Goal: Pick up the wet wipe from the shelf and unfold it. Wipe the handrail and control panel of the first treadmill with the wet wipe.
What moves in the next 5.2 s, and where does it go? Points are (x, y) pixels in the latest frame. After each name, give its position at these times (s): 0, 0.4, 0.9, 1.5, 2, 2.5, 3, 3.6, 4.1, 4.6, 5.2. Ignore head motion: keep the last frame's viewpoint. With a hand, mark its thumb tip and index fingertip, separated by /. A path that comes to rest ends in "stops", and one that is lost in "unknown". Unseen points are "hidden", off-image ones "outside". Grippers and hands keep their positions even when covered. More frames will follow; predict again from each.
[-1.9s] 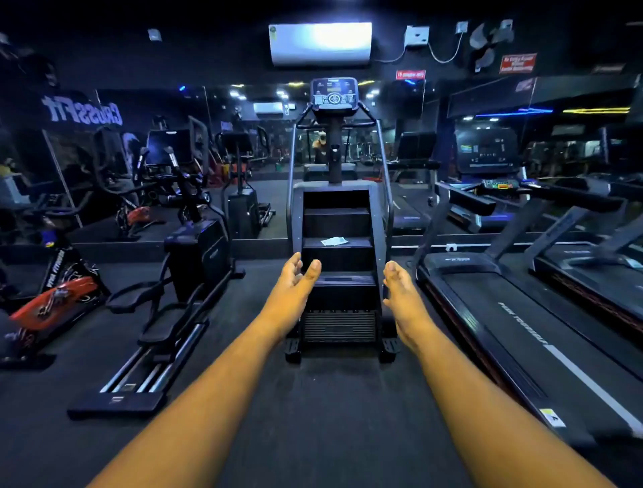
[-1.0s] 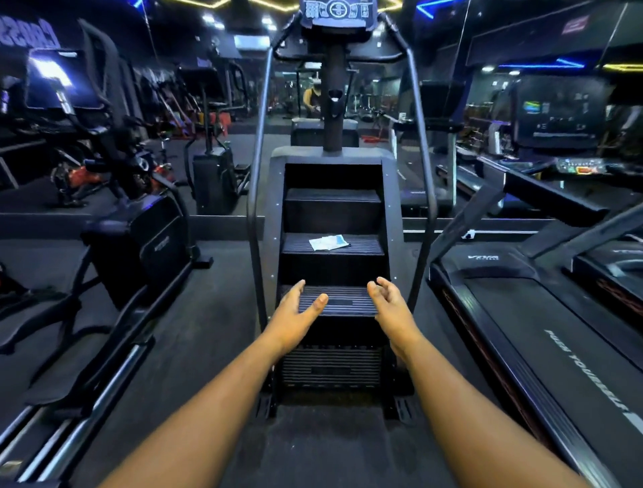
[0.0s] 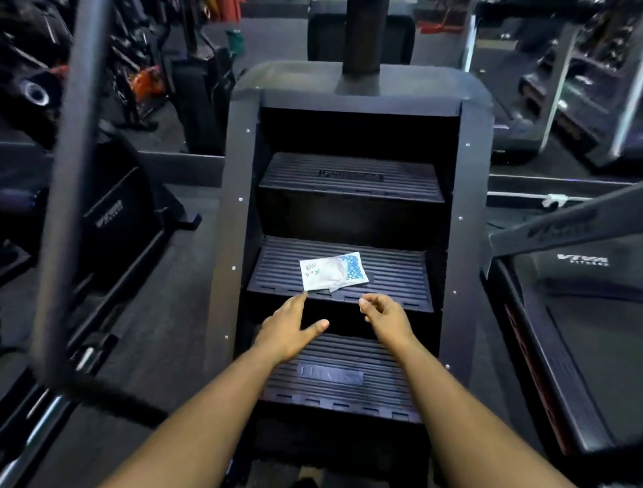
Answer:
white wet wipe: (336, 274) (334, 273) (359, 269) (388, 312) outside outside hidden hidden hidden hidden outside
left hand: (326, 319)/(303, 289) (323, 290)/(310, 266) (325, 290)/(318, 266) (375, 306)/(374, 308) (542, 483)/outside outside unknown
right hand: (358, 304)/(360, 303) (337, 265)/(351, 265) (362, 269)/(365, 271) (400, 315)/(404, 320) outside/(529, 477) outside unknown

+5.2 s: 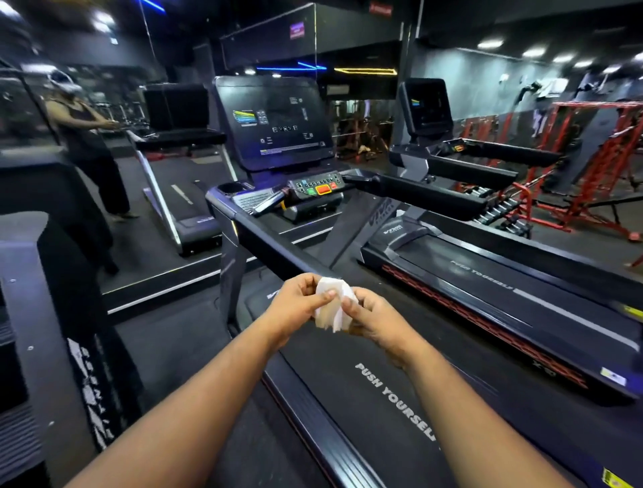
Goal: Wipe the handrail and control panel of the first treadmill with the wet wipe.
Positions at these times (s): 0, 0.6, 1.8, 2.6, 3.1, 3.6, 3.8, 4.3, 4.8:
white wet wipe: (335, 304) (329, 238) (308, 263) (312, 274) (293, 266) (289, 245) (282, 244) (277, 244) (277, 257)
left hand: (334, 293)/(331, 290) (325, 248)/(329, 240) (282, 269)/(313, 247) (280, 270)/(309, 248) (268, 259)/(294, 237) (267, 255)/(295, 232) (261, 252)/(286, 230) (252, 247)/(275, 226) (255, 249)/(274, 227)
right hand: (337, 296)/(332, 298) (333, 231)/(332, 235) (292, 257)/(320, 260) (296, 258)/(330, 279) (285, 247)/(311, 273) (267, 243)/(304, 246) (261, 247)/(296, 243) (260, 242)/(292, 242) (269, 242)/(293, 265)

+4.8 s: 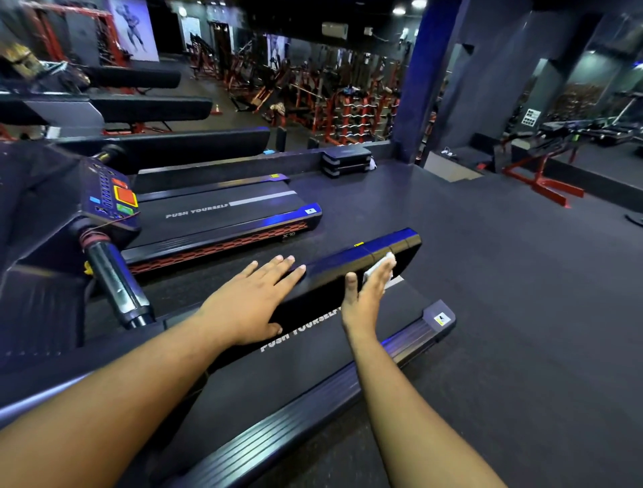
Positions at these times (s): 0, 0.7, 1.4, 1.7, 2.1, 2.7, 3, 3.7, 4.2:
white wet wipe: (380, 270) (351, 277) (337, 268) (254, 304) (204, 323) (225, 335) (198, 342) (236, 316) (236, 307)
left hand: (284, 325)/(303, 261) (286, 322)/(304, 259) (245, 339)/(246, 270) (211, 360)/(214, 284) (178, 374)/(165, 278) (172, 381)/(162, 279) (163, 381)/(179, 288) (164, 384)/(182, 286) (166, 382)/(155, 280)
right hand: (350, 270)/(390, 259) (310, 294)/(351, 269) (291, 294)/(321, 258) (220, 368)/(242, 291) (157, 406)/(187, 311) (171, 407)/(218, 320) (105, 405)/(204, 328) (168, 347)/(245, 290) (185, 333)/(233, 283)

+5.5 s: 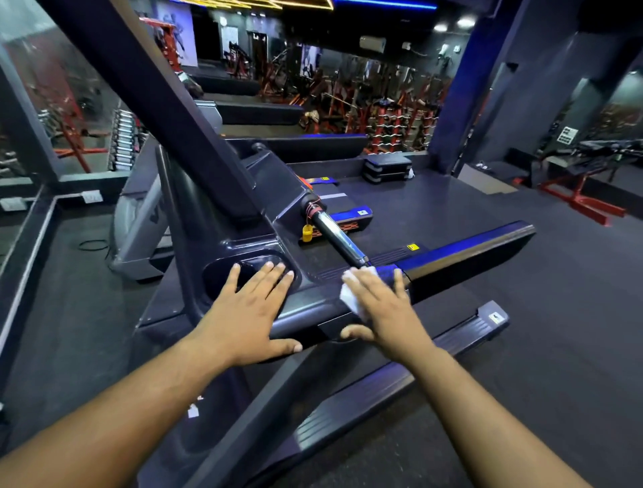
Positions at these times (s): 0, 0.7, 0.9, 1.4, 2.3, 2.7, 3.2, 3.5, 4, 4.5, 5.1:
white wet wipe: (360, 290) (323, 301) (326, 310) (400, 283) (429, 272) (428, 288) (455, 272) (441, 264) (464, 250) (481, 248) (447, 278)
left hand: (303, 339)/(289, 266) (303, 336)/(287, 265) (303, 336)/(289, 265) (361, 321)/(361, 258) (367, 310)/(382, 260) (378, 316)/(387, 262) (398, 307)/(409, 251) (401, 306)/(408, 251) (433, 296)/(430, 242) (441, 294)/(443, 242) (433, 299)/(442, 244)
right hand: (340, 327)/(347, 273) (285, 355)/(310, 285) (306, 364)/(318, 293) (377, 314)/(397, 264) (398, 296)/(424, 256) (398, 305)/(430, 276) (428, 276)/(452, 264) (427, 280)/(439, 242) (464, 248)/(460, 237) (470, 249)/(468, 238) (433, 282)/(452, 271)

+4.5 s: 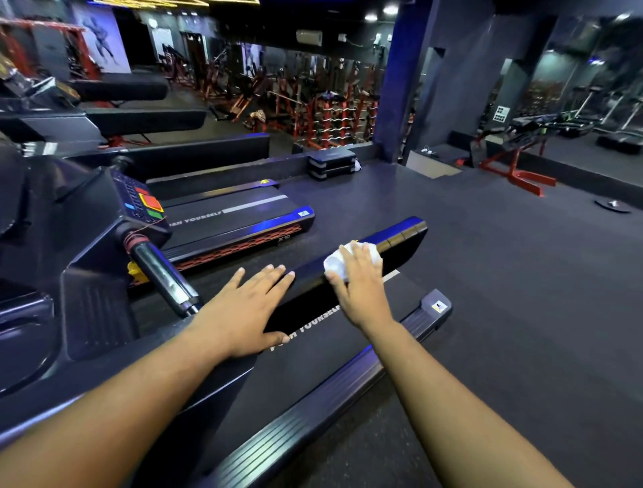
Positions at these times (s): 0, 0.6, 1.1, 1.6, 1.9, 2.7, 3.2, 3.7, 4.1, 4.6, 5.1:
white wet wipe: (351, 262) (309, 306) (316, 281) (361, 252) (393, 237) (367, 242) (190, 302) outside outside outside outside
left hand: (291, 333)/(292, 265) (282, 341)/(291, 267) (283, 335)/(290, 268) (342, 306)/(341, 246) (353, 297)/(351, 240) (351, 284)/(337, 233) (168, 299)/(173, 305) outside outside outside outside
right hand: (334, 267)/(340, 250) (290, 315)/(317, 296) (299, 299)/(312, 272) (352, 267)/(346, 248) (381, 244)/(379, 235) (364, 248)/(351, 239) (187, 285)/(181, 282) outside outside outside outside

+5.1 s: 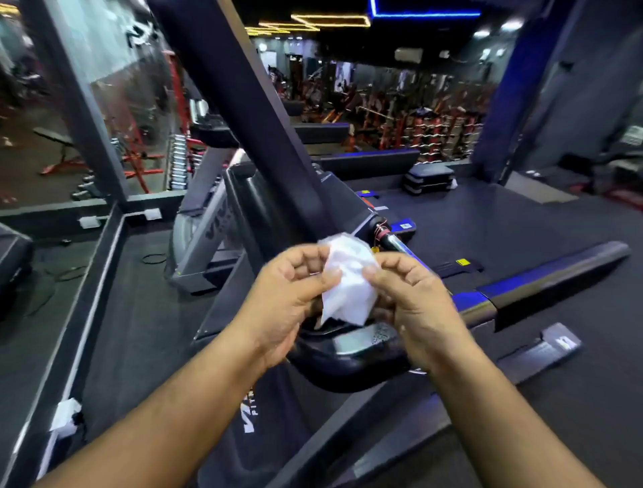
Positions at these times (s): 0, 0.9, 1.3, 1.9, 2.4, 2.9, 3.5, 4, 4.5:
white wet wipe: (348, 280) (353, 300) (382, 278) (359, 298) (347, 295) (324, 321) (339, 333) (371, 313) (365, 290)
left hand: (343, 276)/(338, 257) (336, 290)/(335, 275) (332, 313)/(320, 278) (329, 354)/(297, 277) (330, 354)/(297, 278) (331, 354)/(294, 276) (319, 383)/(293, 277) (322, 356)/(294, 278) (324, 360)/(289, 275)
right hand: (365, 272)/(362, 269) (385, 277)/(347, 281) (387, 287)/(386, 280) (349, 353)/(358, 296) (331, 332)/(335, 293) (301, 387)/(315, 317) (313, 421)/(333, 341) (338, 372)/(358, 299) (339, 325)/(366, 279)

